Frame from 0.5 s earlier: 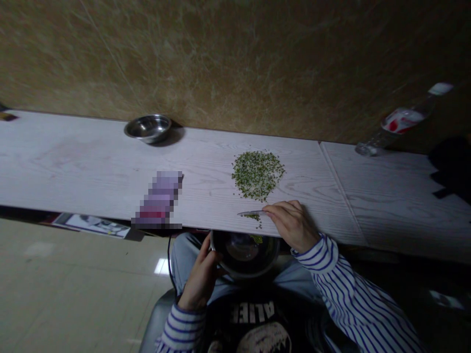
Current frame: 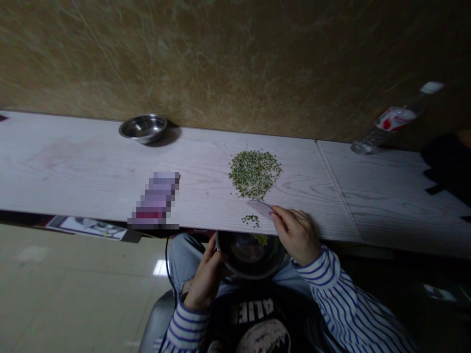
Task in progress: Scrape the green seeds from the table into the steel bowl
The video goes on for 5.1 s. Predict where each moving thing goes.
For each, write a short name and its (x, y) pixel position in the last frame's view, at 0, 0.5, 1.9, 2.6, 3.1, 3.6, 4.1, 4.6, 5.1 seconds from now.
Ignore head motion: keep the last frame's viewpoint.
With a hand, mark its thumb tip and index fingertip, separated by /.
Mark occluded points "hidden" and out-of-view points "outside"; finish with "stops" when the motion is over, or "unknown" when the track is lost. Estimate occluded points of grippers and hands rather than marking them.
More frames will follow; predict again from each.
large steel bowl: (249, 252) (247, 253) (248, 266) (244, 270) (233, 262) (228, 255) stops
clear plastic scraper: (261, 208) (256, 210) (256, 228) (286, 222) (280, 209) (269, 187) (259, 135) (248, 144) (248, 154)
left hand: (228, 253)/(222, 230) (222, 258)/(217, 232) (221, 278)/(215, 250) (218, 283)/(211, 256) (208, 271)/(207, 250) (204, 257)/(201, 240) (205, 252)/(203, 239) (199, 250)/(197, 238) (203, 249)/(198, 237)
right hand: (275, 215)/(269, 209) (270, 217)/(263, 211) (272, 233)/(265, 228) (303, 231)/(297, 222) (289, 219)/(290, 209) (274, 192)/(276, 188) (264, 136)/(262, 133) (256, 143)/(251, 142) (256, 152)/(252, 152)

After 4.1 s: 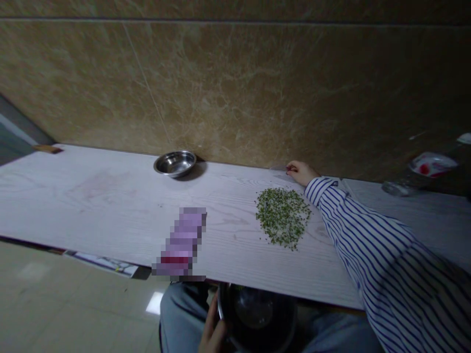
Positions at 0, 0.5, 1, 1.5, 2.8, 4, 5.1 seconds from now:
clear plastic scraper: (281, 172) (270, 180) (272, 191) (273, 206) (264, 209) (254, 229) (250, 204)
pile of green seeds: (283, 216) (283, 216) (281, 218) (280, 221) (279, 226) (283, 233) (279, 226)
right hand: (287, 172)/(284, 170) (278, 179)/(273, 177) (281, 189)/(275, 189) (284, 204)/(277, 204) (273, 206)/(267, 207) (266, 219)/(260, 224) (259, 197)/(253, 200)

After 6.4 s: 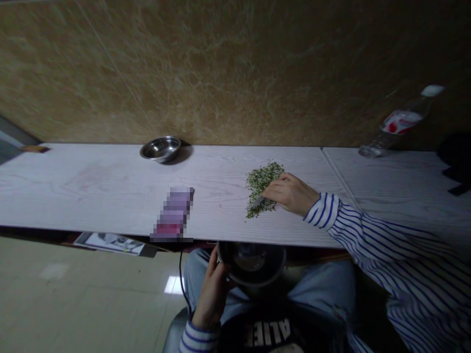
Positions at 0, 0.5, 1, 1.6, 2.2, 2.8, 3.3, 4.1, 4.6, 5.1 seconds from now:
large steel bowl: (252, 263) (253, 263) (255, 264) (256, 263) (260, 264) stops
clear plastic scraper: (258, 201) (261, 206) (259, 217) (270, 217) (277, 220) (273, 225) (272, 227) (268, 231) (281, 224) (271, 231)
left hand: (230, 262)/(222, 240) (232, 263)/(223, 241) (234, 262)/(225, 242) (235, 263)/(225, 242) (238, 263)/(229, 242) stops
right hand: (271, 195)/(262, 198) (275, 206)/(265, 204) (277, 218)/(267, 216) (287, 222)/(277, 219) (295, 226)/(284, 222) (293, 233)/(280, 227) (291, 235)/(279, 229) (289, 238)/(278, 232) (299, 235)/(289, 228) (290, 245)/(279, 235)

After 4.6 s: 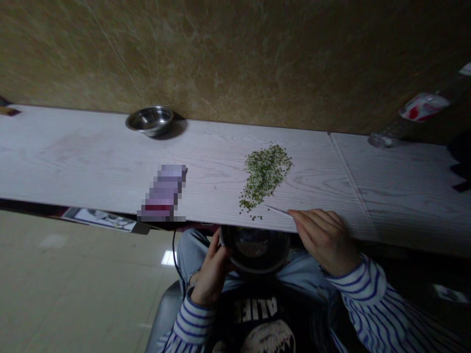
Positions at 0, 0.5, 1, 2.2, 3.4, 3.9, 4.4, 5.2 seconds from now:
large steel bowl: (255, 248) (254, 248) (253, 247) (249, 245) (243, 244) (251, 247) (251, 247) (237, 250)
clear plastic scraper: (278, 210) (267, 216) (267, 212) (257, 207) (241, 216) (250, 218) (251, 215) (243, 223)
left hand: (233, 247)/(226, 225) (233, 248)/(226, 226) (231, 247)/(223, 226) (226, 246)/(218, 223) (221, 248)/(212, 224) (228, 247)/(220, 225) (227, 250)/(221, 225) (214, 259)/(208, 235)
right hand: (297, 222)/(287, 214) (286, 231)/(275, 221) (283, 224)/(272, 215) (273, 219)/(262, 211) (263, 221)/(250, 216) (269, 228)/(259, 220) (268, 227)/(258, 218) (266, 231)/(254, 224)

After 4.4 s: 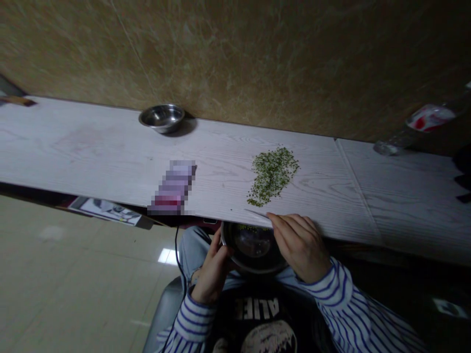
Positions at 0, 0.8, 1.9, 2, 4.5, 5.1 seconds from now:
large steel bowl: (255, 246) (242, 248) (248, 255) (250, 257) (248, 246) (250, 247)
clear plastic scraper: (258, 214) (251, 221) (310, 222) (312, 224) (270, 193) (273, 199)
left hand: (233, 247)/(226, 223) (219, 255)/(213, 232) (229, 265)/(223, 242) (228, 265)/(222, 242) (227, 243)/(220, 228) (228, 245)/(221, 228)
right hand: (275, 226)/(265, 217) (273, 230)/(261, 222) (330, 238)/(321, 226) (332, 239)/(322, 226) (283, 201)/(273, 192) (288, 210)/(277, 202)

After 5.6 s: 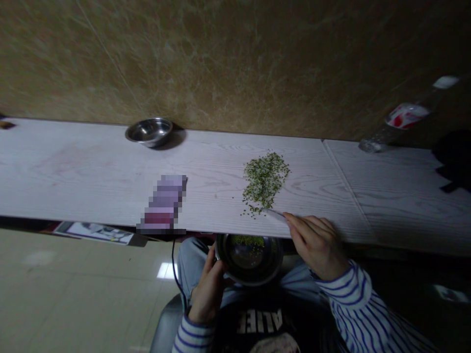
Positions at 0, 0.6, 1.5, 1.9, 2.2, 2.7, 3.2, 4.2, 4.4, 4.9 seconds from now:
clear plastic scraper: (276, 215) (274, 223) (271, 225) (273, 218) (272, 221) (271, 220) (271, 218) (267, 217) (272, 214) (266, 212)
right hand: (291, 225)/(280, 216) (292, 234)/(280, 224) (288, 235)/(278, 226) (288, 229)/(281, 220) (289, 231)/(280, 222) (288, 229)/(279, 220) (288, 227)/(279, 218) (283, 224)/(274, 214) (285, 222)/(277, 212) (281, 221)/(272, 210)

